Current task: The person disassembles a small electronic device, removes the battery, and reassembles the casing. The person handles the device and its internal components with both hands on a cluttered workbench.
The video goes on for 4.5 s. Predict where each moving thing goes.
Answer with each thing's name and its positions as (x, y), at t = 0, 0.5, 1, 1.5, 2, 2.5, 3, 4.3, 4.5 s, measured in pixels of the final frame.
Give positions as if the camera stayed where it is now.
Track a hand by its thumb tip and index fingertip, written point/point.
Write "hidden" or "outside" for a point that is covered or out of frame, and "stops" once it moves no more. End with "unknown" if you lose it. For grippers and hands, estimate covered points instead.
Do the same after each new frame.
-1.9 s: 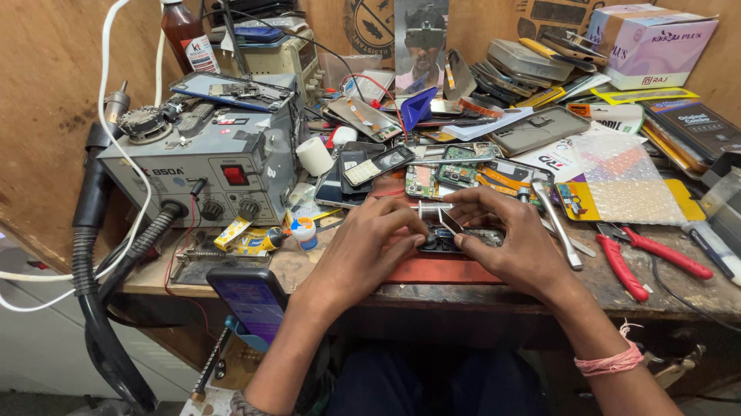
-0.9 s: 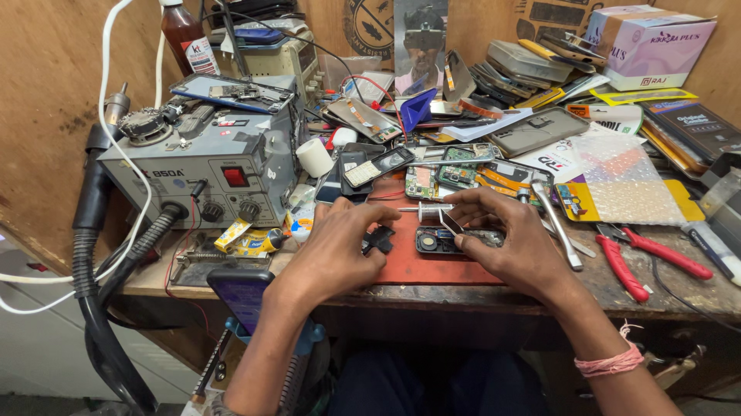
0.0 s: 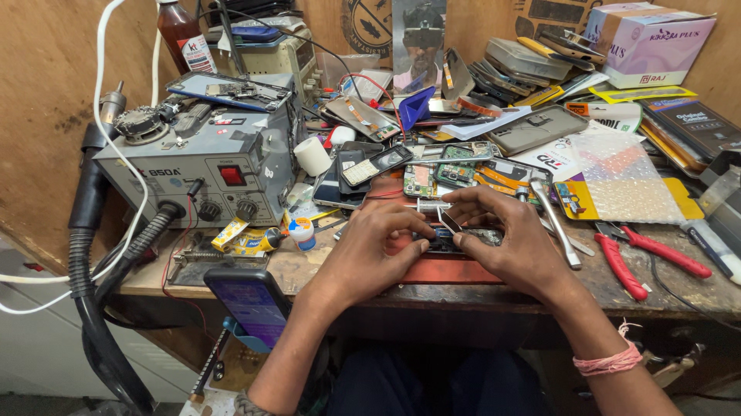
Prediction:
black phone casing: (459, 242) (459, 242) (459, 242) (459, 242) (459, 242) (462, 229) (467, 221) (465, 217) (461, 219)
small black plastic cover piece: (424, 235) (426, 237) (432, 236) (428, 241) (427, 240) (431, 222) (437, 208) (430, 204) (424, 207)
phone circuit board with small screen and speaker: (455, 233) (455, 234) (457, 233) (454, 232) (453, 233) (458, 225) (461, 217) (457, 216) (452, 218)
left hand: (423, 247)/(427, 237) (422, 249)/(428, 238) (425, 249)/(427, 239) (425, 260)/(433, 236) (432, 265)/(421, 225) (439, 249)/(431, 198) (434, 222)/(433, 197) (431, 215)/(431, 182) (423, 218)/(429, 183)
right hand: (457, 238)/(447, 200) (459, 238)/(448, 201) (459, 239)/(448, 199) (459, 241)/(447, 202) (456, 244)/(444, 205) (454, 238)/(447, 205) (452, 235)/(453, 196) (445, 232)/(446, 187) (441, 240)/(448, 189)

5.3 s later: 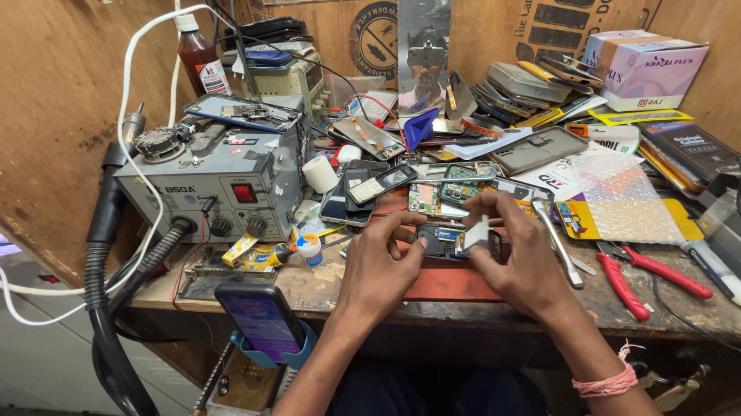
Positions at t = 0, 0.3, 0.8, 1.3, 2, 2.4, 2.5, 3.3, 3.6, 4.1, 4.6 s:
black phone casing: (460, 243) (459, 244) (459, 248) (461, 247) (462, 252) (461, 252) (462, 252) (476, 242) stops
small black plastic cover piece: (428, 238) (428, 239) (425, 241) (407, 245) (404, 250) (404, 252) (405, 252) (435, 214) hidden hidden hidden
phone circuit board with small screen and speaker: (462, 242) (462, 244) (462, 247) (463, 247) (464, 252) (463, 252) (464, 252) (475, 244) (477, 242) (477, 245) (478, 238)
left hand: (422, 241)/(421, 219) (422, 242)/(421, 220) (428, 250)/(420, 223) (397, 237)/(395, 229) (423, 238)/(421, 231) (420, 237)/(419, 235) (420, 236)/(419, 235) (458, 196)/(459, 189) (456, 197)/(457, 188) (454, 202)/(454, 189) (450, 218)/(444, 210)
right hand: (474, 244)/(470, 210) (486, 245)/(471, 218) (448, 268)/(447, 225) (449, 268)/(450, 226) (448, 272)/(448, 226) (445, 276)/(445, 227) (445, 276)/(444, 226) (469, 220)/(458, 211) (465, 222)/(463, 208) (464, 225)/(462, 204) (462, 235)/(461, 210)

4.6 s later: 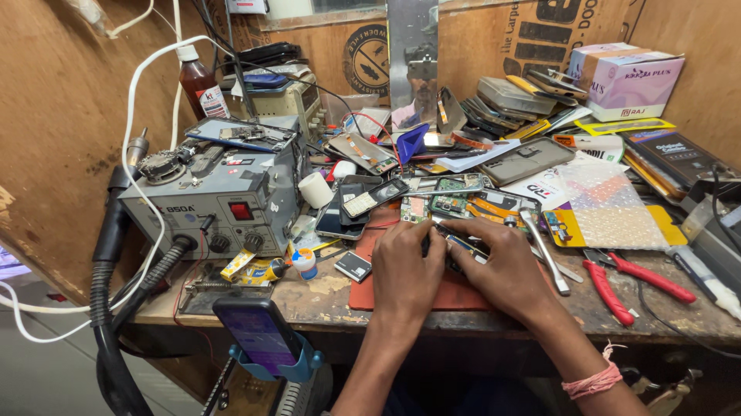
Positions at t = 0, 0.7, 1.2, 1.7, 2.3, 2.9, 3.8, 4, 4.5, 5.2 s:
black phone casing: (463, 251) (458, 254) (459, 254) (458, 254) (452, 251) (449, 269) (444, 276) stops
small black plastic cover piece: hidden hidden hidden hidden (396, 253) (396, 263) (389, 269) stops
phone circuit board with small screen and speaker: (464, 248) (459, 253) (460, 253) (459, 253) (455, 252) (451, 267) (444, 275) (442, 274) (444, 275) (447, 270)
left hand: (436, 230)/(431, 222) (430, 235)/(427, 227) (432, 236)/(429, 225) (429, 236)/(427, 224) (413, 241)/(412, 233) (422, 292)/(424, 250) (422, 301)/(407, 269) stops
right hand: (449, 246)/(447, 222) (445, 253)/(441, 227) (443, 256)/(442, 228) (441, 256)/(442, 229) (448, 272)/(438, 227) (450, 290)/(439, 256) (440, 290)/(418, 271) (441, 292)/(416, 274) (438, 294)/(416, 273) (447, 289)/(422, 260)

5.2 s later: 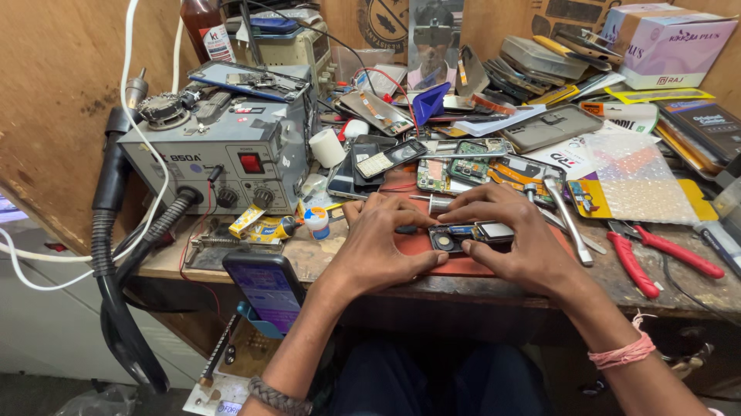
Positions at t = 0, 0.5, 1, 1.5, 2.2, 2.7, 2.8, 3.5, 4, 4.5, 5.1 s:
small black plastic cover piece: (406, 229) (406, 229) (406, 229) (402, 221) (445, 212) (446, 214) (446, 217) (449, 212) (447, 222) (425, 208) (419, 216)
left hand: (443, 264)/(430, 229) (443, 265)/(430, 228) (448, 264)/(435, 228) (405, 235)/(407, 203) (433, 203)/(441, 190) (432, 209)/(436, 192) (433, 207)/(444, 197) (449, 229)/(446, 198) (438, 240)/(451, 197) (422, 229)/(414, 196) (417, 233)/(407, 203)
right hand: (469, 252)/(444, 221) (479, 253)/(450, 231) (475, 260)/(444, 233) (493, 236)/(469, 214) (465, 231)/(460, 201) (466, 238)/(461, 209) (461, 236)/(460, 210) (458, 233)/(460, 205) (452, 248)/(452, 203) (468, 236)/(457, 203) (459, 248)/(450, 229)

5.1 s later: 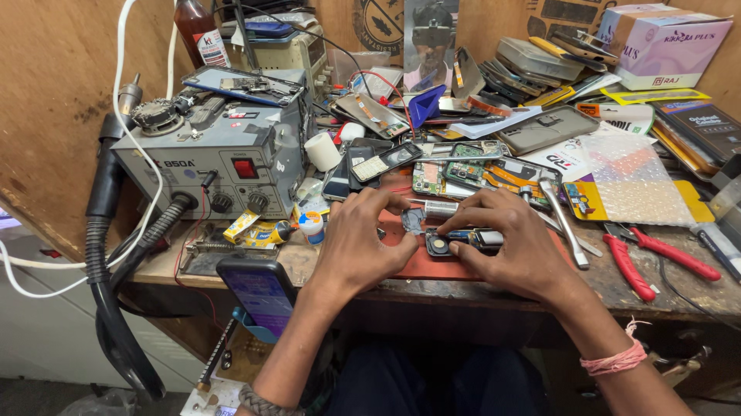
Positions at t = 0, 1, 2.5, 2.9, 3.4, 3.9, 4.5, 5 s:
small black plastic cover piece: (413, 221) (402, 227) (407, 225) (401, 236) (401, 236) (397, 232) (423, 228) (436, 237)
phone circuit board with small screen and speaker: (469, 238) (468, 240) (469, 240) (469, 239) (461, 235) (483, 212) (486, 210) (489, 211)
left hand: (411, 238)/(401, 208) (404, 239)/(406, 216) (408, 244)/(409, 223) (425, 250)/(425, 233) (429, 246)/(429, 224) (384, 223)/(393, 207) (424, 242)/(425, 221) (437, 253)/(438, 231)
right hand: (453, 253)/(444, 233) (463, 241)/(452, 223) (475, 243)/(456, 226) (455, 246)/(445, 231) (456, 228)/(452, 222) (469, 203)/(463, 196) (474, 202)/(467, 192) (474, 202)/(468, 192)

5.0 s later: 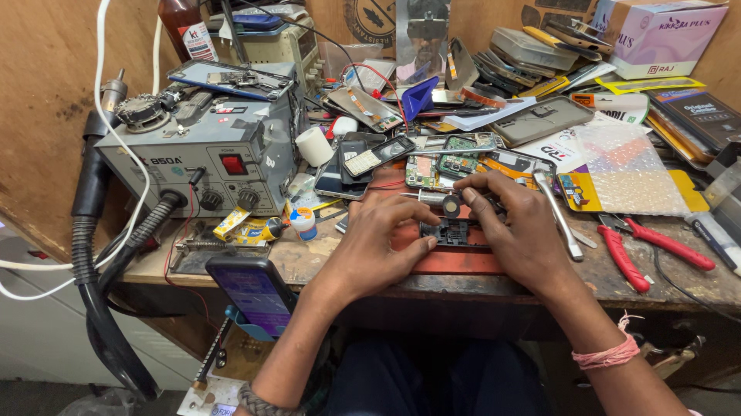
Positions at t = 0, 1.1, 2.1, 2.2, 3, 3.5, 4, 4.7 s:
black phone casing: (460, 235) (459, 234) (461, 239) (460, 238) (422, 202) (441, 205) (473, 209) (473, 206)
small black plastic cover piece: (430, 230) (431, 225) (432, 219) (431, 219) (392, 178) (419, 184) (461, 172) (464, 169)
phone circuit board with small screen and speaker: (483, 202) (480, 205) (485, 197) (495, 194) hidden hidden (521, 157) (521, 157)
left hand: (430, 246)/(431, 224) (426, 249)/(429, 233) (436, 233)/(421, 227) (441, 227)/(421, 211) (392, 185)/(385, 167) (404, 185)/(405, 173) (455, 179)/(448, 161) (454, 178)/(451, 156)
right hand: (468, 194)/(462, 184) (464, 197)/(458, 192) (472, 190)/(466, 180) (478, 187)/(471, 175) (474, 195)/(481, 166) (460, 204)/(459, 187) (470, 185)/(458, 175) (478, 180)/(466, 175)

